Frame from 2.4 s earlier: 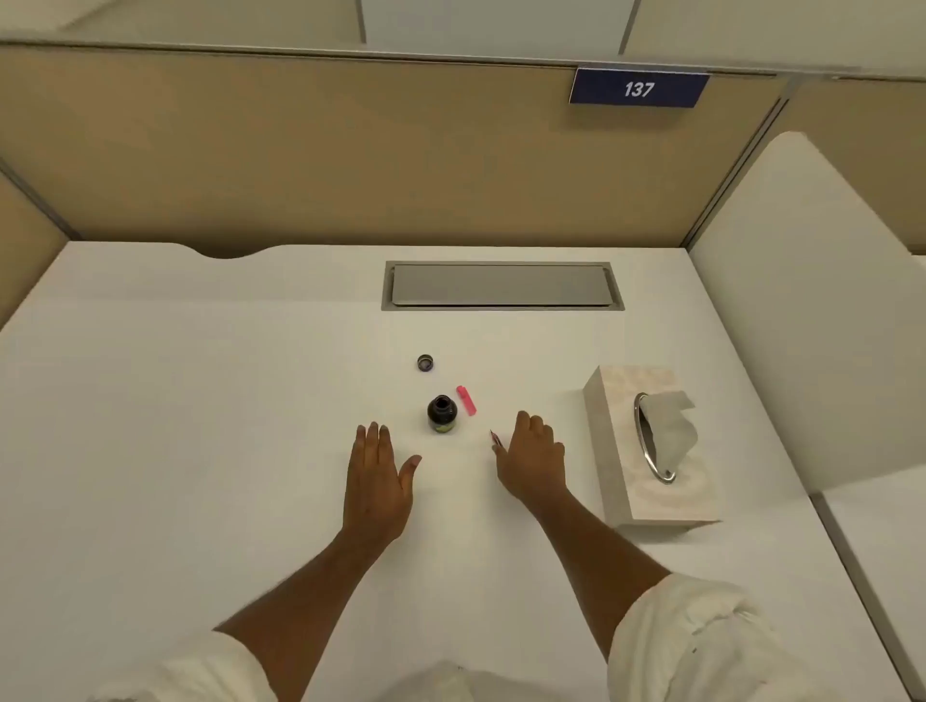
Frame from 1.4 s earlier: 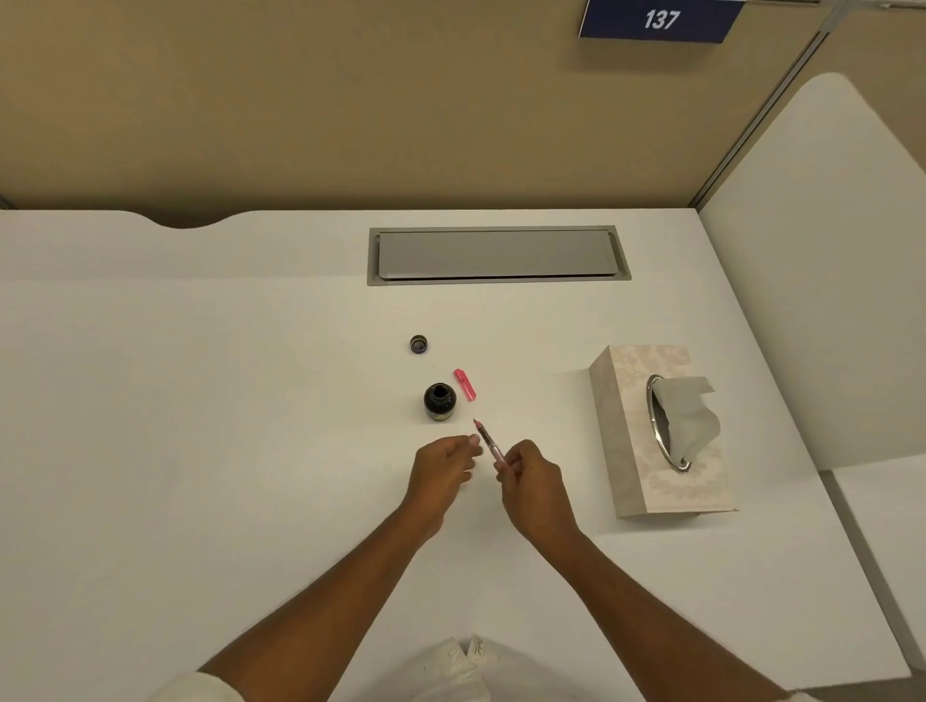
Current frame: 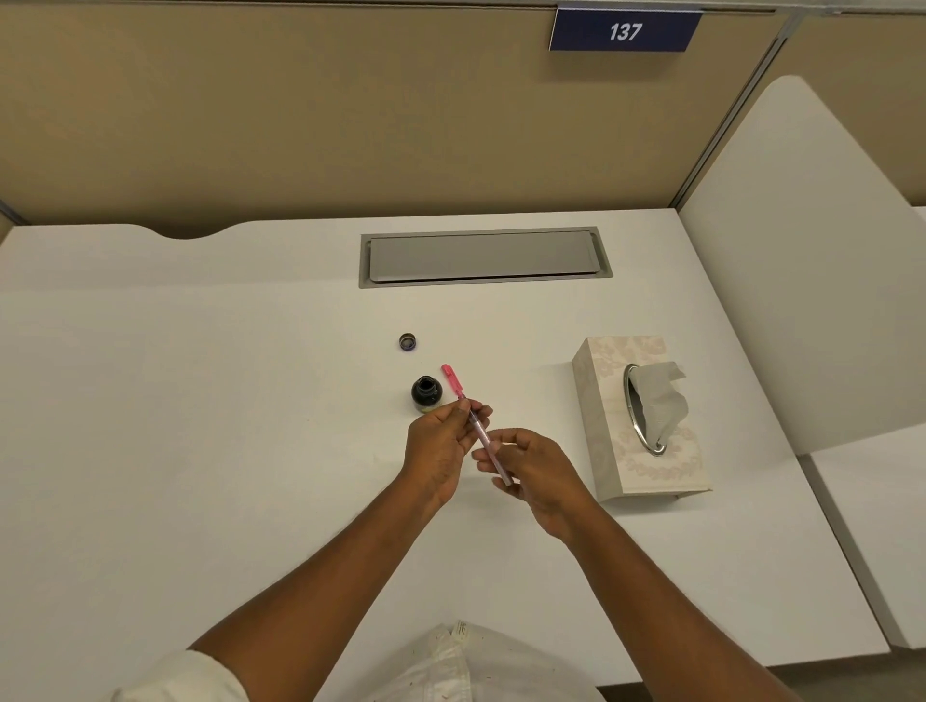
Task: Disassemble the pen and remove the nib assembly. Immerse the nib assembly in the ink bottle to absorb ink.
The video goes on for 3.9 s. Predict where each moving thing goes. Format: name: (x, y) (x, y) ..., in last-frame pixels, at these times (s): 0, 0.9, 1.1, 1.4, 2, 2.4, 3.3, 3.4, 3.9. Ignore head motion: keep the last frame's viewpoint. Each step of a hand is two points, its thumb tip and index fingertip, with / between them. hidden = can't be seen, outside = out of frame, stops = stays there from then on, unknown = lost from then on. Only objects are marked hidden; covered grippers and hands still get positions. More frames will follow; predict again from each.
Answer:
pen nib assembly with orange-tipped converter: (476, 423) (477, 423) (477, 421) (478, 422) (472, 419) (419, 386) (411, 407) stops
translucent pen barrel: (498, 465) (495, 454) (500, 461) (496, 453) (498, 458) (532, 461) (527, 434) stops
left hand: (465, 406)/(482, 407) (466, 405)/(481, 406) (464, 403)/(480, 404) (466, 404)/(481, 404) (458, 395)/(471, 397) (393, 358)/(411, 363) (386, 382)/(401, 385) stops
right hand: (488, 443)/(484, 442) (481, 457)/(495, 447) (492, 436)/(482, 449) (479, 454)/(494, 448) (484, 462)/(483, 465) (530, 463)/(524, 466) (524, 440)/(533, 428) stops

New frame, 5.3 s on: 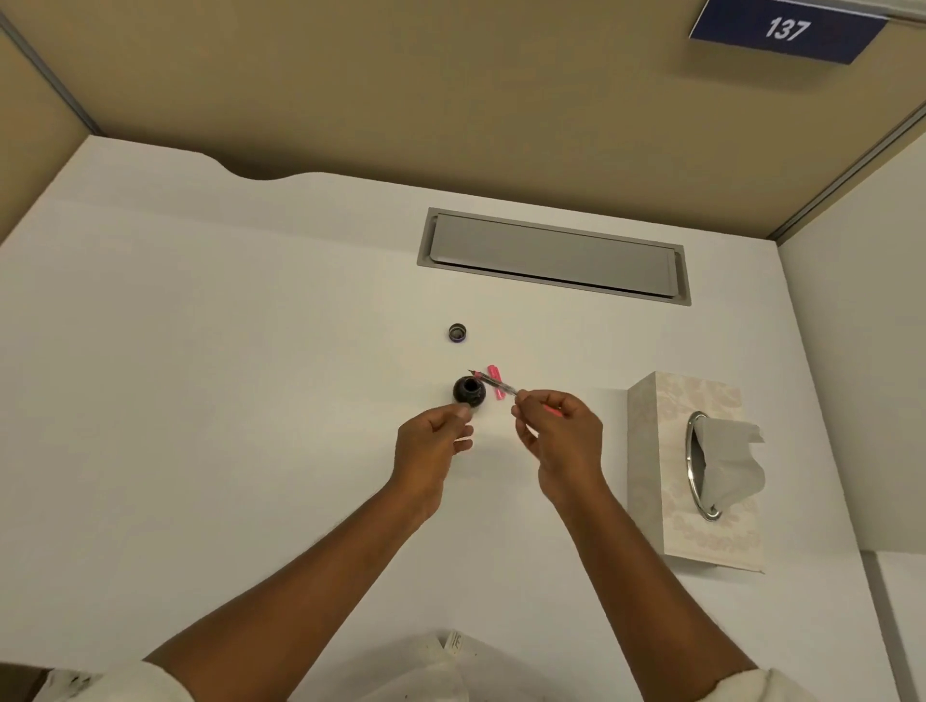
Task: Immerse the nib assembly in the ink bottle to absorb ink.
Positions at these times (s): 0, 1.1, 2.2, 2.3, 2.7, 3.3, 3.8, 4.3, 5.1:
pen nib assembly with orange-tipped converter: (509, 389) (485, 374) (480, 379) stops
left hand: (455, 408)/(462, 406) (477, 383)/(476, 371) (474, 386)/(475, 377) stops
right hand: (524, 396)/(528, 395) (489, 373)/(496, 367) (505, 348)/(505, 343) (501, 355)/(500, 345) (492, 360)/(493, 372) (485, 362)/(488, 363) (493, 362)/(488, 367) (483, 360)/(492, 368) (486, 358)/(492, 375)

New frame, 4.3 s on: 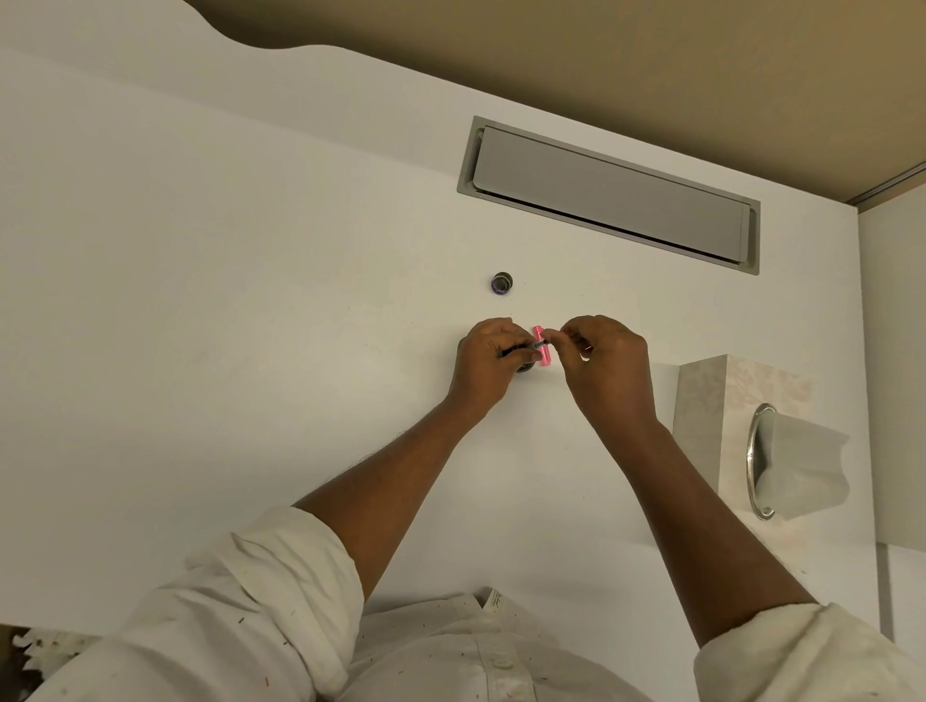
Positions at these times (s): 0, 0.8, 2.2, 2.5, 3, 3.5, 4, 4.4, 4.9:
right hand: (554, 331)/(562, 341) (558, 330)/(562, 349) (551, 332)/(557, 326) (562, 331)/(559, 341) (556, 329)/(560, 317) (560, 325)/(564, 341) (563, 327)/(564, 344) (561, 330)/(556, 332) (556, 329)/(558, 323)

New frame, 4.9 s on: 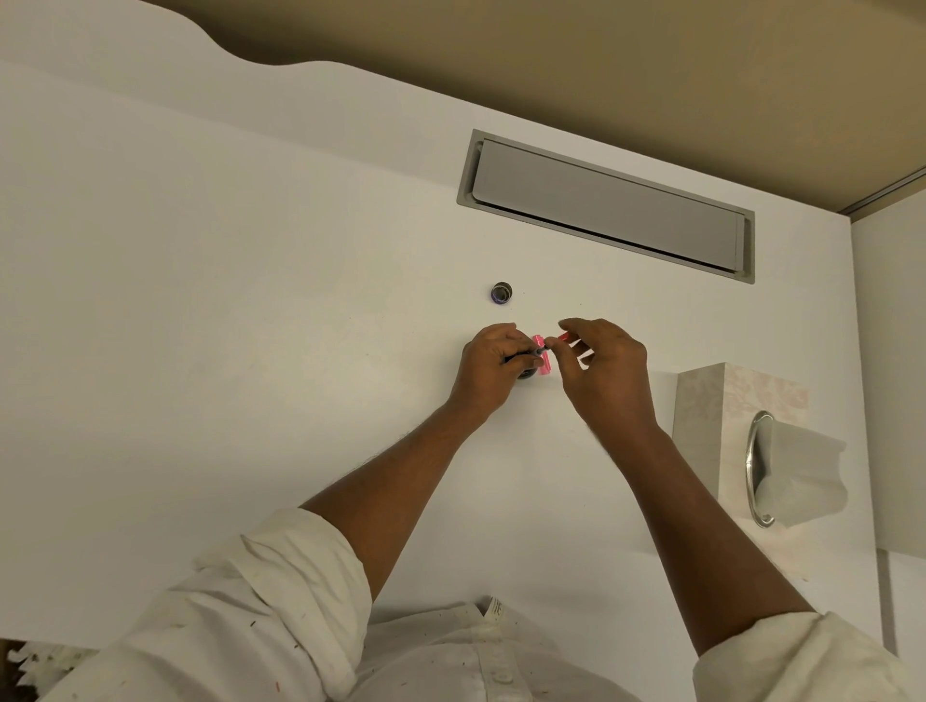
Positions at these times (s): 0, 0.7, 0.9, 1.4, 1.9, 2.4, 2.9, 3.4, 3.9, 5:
right hand: (556, 339)/(558, 333) (561, 334)/(562, 350) (557, 340)/(560, 326) (564, 336)/(560, 346) (556, 335)/(557, 330) (560, 334)/(564, 352) (552, 336)/(560, 327) (561, 334)/(567, 357) (557, 341)/(559, 337) (558, 333)/(566, 355)

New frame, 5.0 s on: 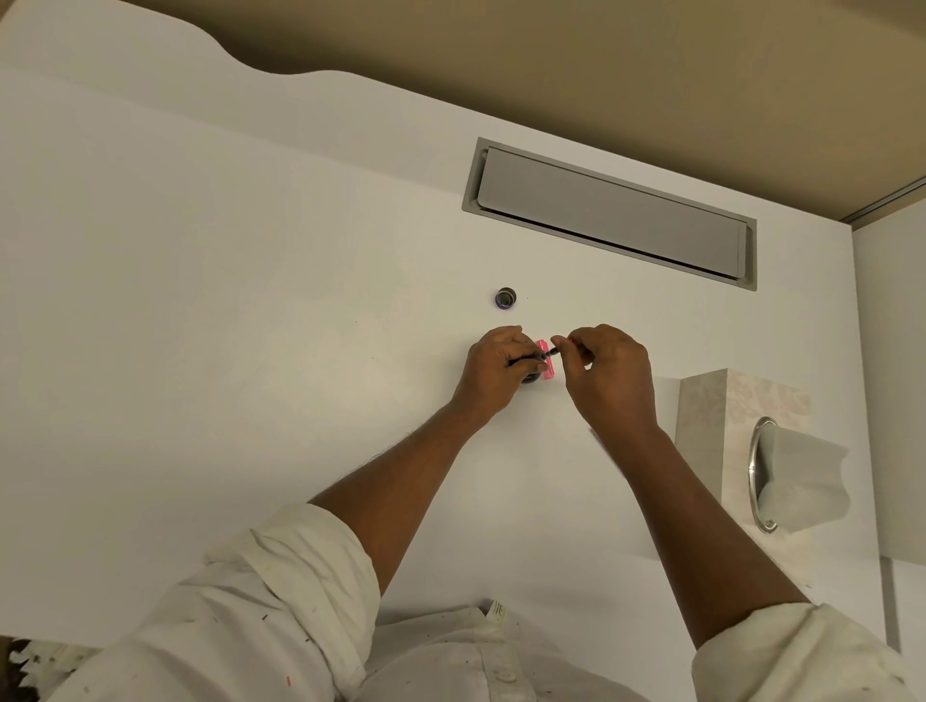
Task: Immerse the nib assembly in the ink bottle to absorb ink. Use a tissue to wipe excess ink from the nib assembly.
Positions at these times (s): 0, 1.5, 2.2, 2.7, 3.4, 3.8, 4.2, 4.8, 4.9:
pen nib assembly with orange-tipped converter: (547, 355) (547, 354) (560, 353) (582, 361) (628, 383) (645, 422) (660, 448) (770, 506) (764, 505)
left hand: (535, 361)/(537, 356) (538, 363)/(541, 357) (507, 363)/(503, 348) (490, 406)/(492, 401) (604, 402)/(600, 400) (640, 412)/(639, 402) (650, 426)/(657, 422) (765, 487)/(769, 492) (761, 487)/(763, 492)
right hand: (562, 338)/(569, 360) (562, 339)/(569, 358) (584, 333)/(585, 352) (618, 343)/(613, 364) (655, 404)/(646, 411) (676, 447)/(661, 457) (841, 517)/(902, 524) (787, 488)/(793, 465) (795, 486)/(789, 484)

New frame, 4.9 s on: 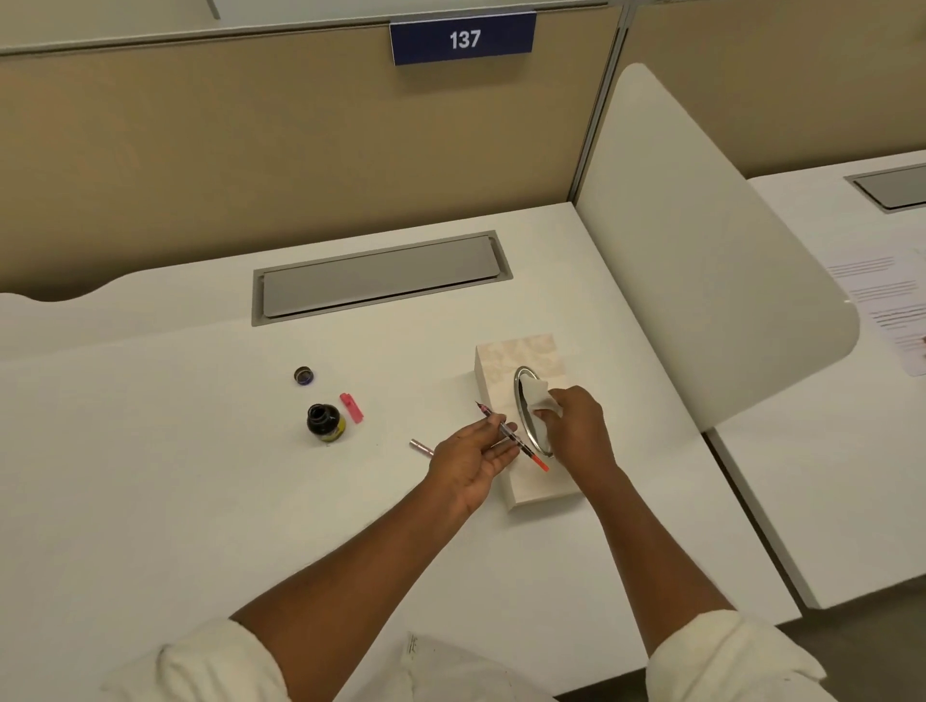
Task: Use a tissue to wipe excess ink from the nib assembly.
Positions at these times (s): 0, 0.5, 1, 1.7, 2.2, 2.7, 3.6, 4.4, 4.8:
pen nib assembly with orange-tipped converter: (512, 436) (518, 436) (486, 435) (194, 534) (17, 616) (18, 627) (113, 566) (77, 599) (105, 599)
white tissue: (541, 401) (549, 380) (545, 365) (369, 434) (232, 450) (192, 483) (118, 468) (210, 466) (206, 480)
left hand: (501, 423)/(509, 426) (507, 424)/(513, 426) (472, 422)/(483, 424) (161, 522)/(183, 516) outside/(20, 585) outside/(28, 589) (111, 522)/(133, 521) (63, 567)/(107, 554) (101, 558)/(128, 558)
right hand: (543, 410)/(542, 410) (561, 360)/(557, 371) (597, 309)/(600, 294) (373, 398)/(378, 395) (191, 461)/(251, 436) (202, 484)/(209, 453) (160, 460)/(123, 470) (212, 465)/(191, 451) (205, 488)/(204, 458)

